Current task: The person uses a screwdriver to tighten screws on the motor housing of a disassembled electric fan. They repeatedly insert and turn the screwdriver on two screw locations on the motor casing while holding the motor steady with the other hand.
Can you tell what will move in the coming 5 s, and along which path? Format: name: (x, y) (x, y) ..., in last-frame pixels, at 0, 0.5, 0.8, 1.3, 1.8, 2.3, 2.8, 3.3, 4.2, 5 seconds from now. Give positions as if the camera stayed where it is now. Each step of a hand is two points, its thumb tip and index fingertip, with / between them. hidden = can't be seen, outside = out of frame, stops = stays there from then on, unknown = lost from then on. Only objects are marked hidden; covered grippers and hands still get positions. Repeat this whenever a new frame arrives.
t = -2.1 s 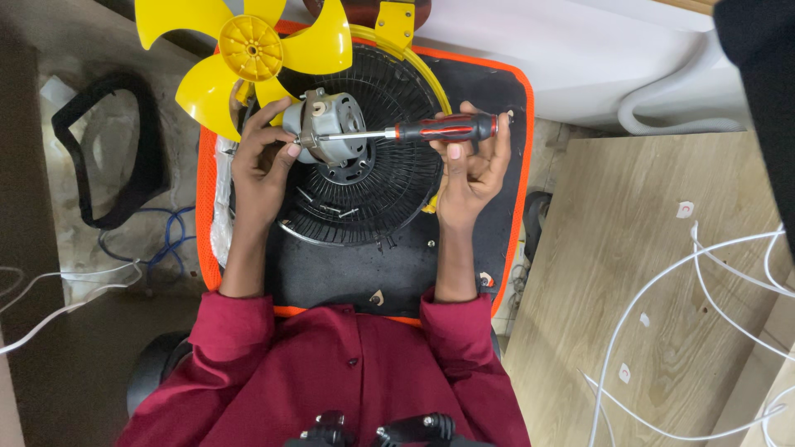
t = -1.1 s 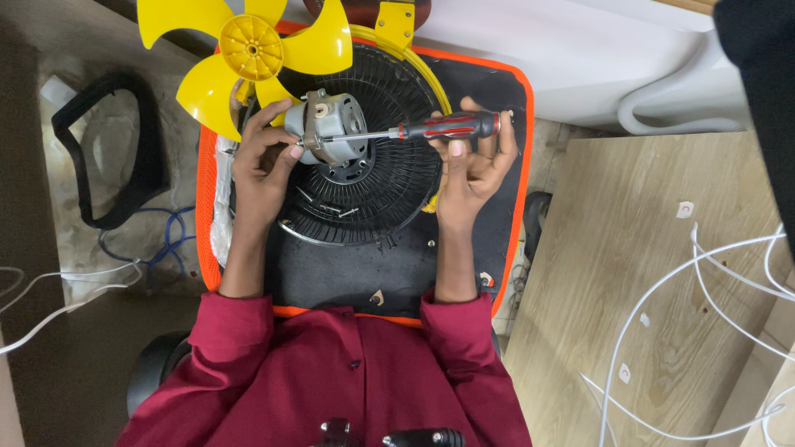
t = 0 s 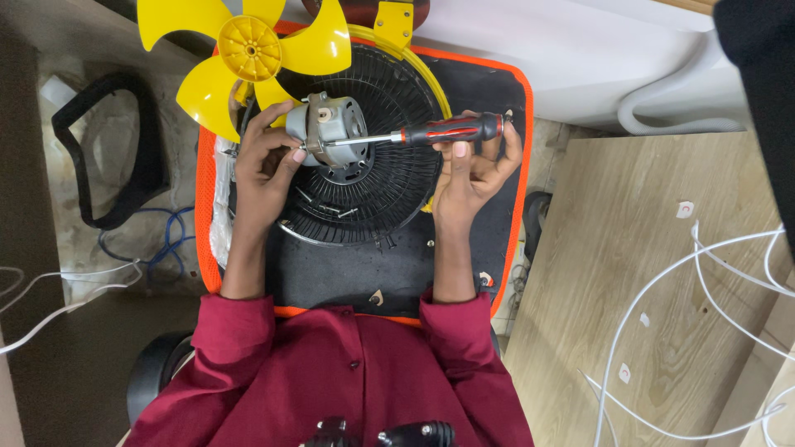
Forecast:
red and black screwdriver: (426, 133) (425, 129) (424, 130) (423, 132) (424, 137) (425, 132) (434, 141) (421, 139) (420, 110) (419, 122)
right hand: (459, 141)/(507, 122) (453, 147)/(503, 121) (453, 146)/(501, 119) (455, 146)/(507, 116) (455, 144)/(508, 123) (450, 148)/(504, 117) (452, 150)/(513, 122) (444, 147)/(502, 129) (450, 120)/(503, 85) (448, 127)/(500, 100)

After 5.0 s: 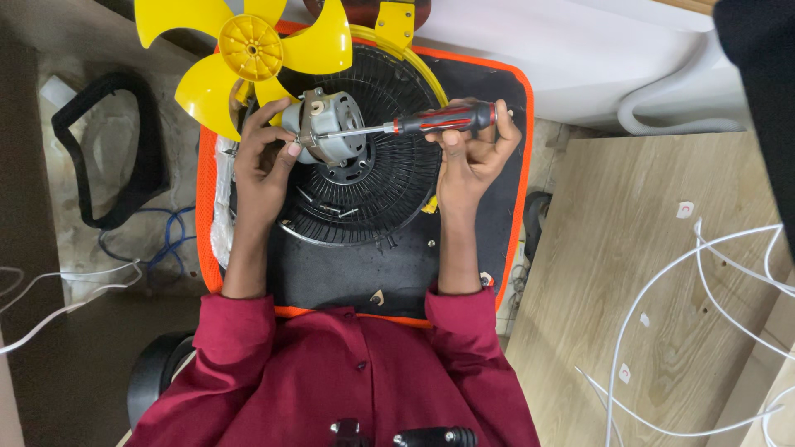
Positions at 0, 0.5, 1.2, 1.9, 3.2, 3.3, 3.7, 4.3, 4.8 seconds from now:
right hand: (448, 128)/(500, 101) (449, 133)/(500, 101) (448, 136)/(496, 109) (450, 136)/(498, 114) (451, 139)/(492, 110) (447, 136)/(491, 107) (453, 137)/(495, 117) (453, 135)/(490, 113) (458, 138)/(489, 119)

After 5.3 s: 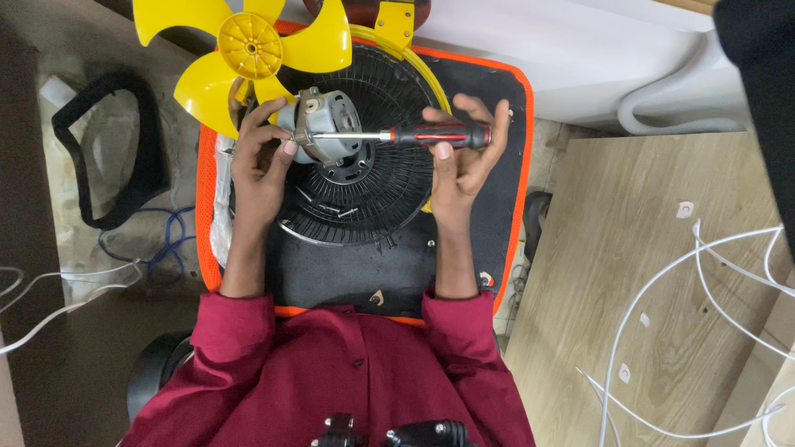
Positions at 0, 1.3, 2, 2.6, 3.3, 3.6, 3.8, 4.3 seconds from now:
right hand: (441, 143)/(502, 106) (445, 137)/(491, 111) (445, 141)/(488, 116) (446, 137)/(495, 111) (444, 140)/(491, 113) (443, 139)/(492, 113) (443, 137)/(495, 112) (445, 135)/(488, 116)

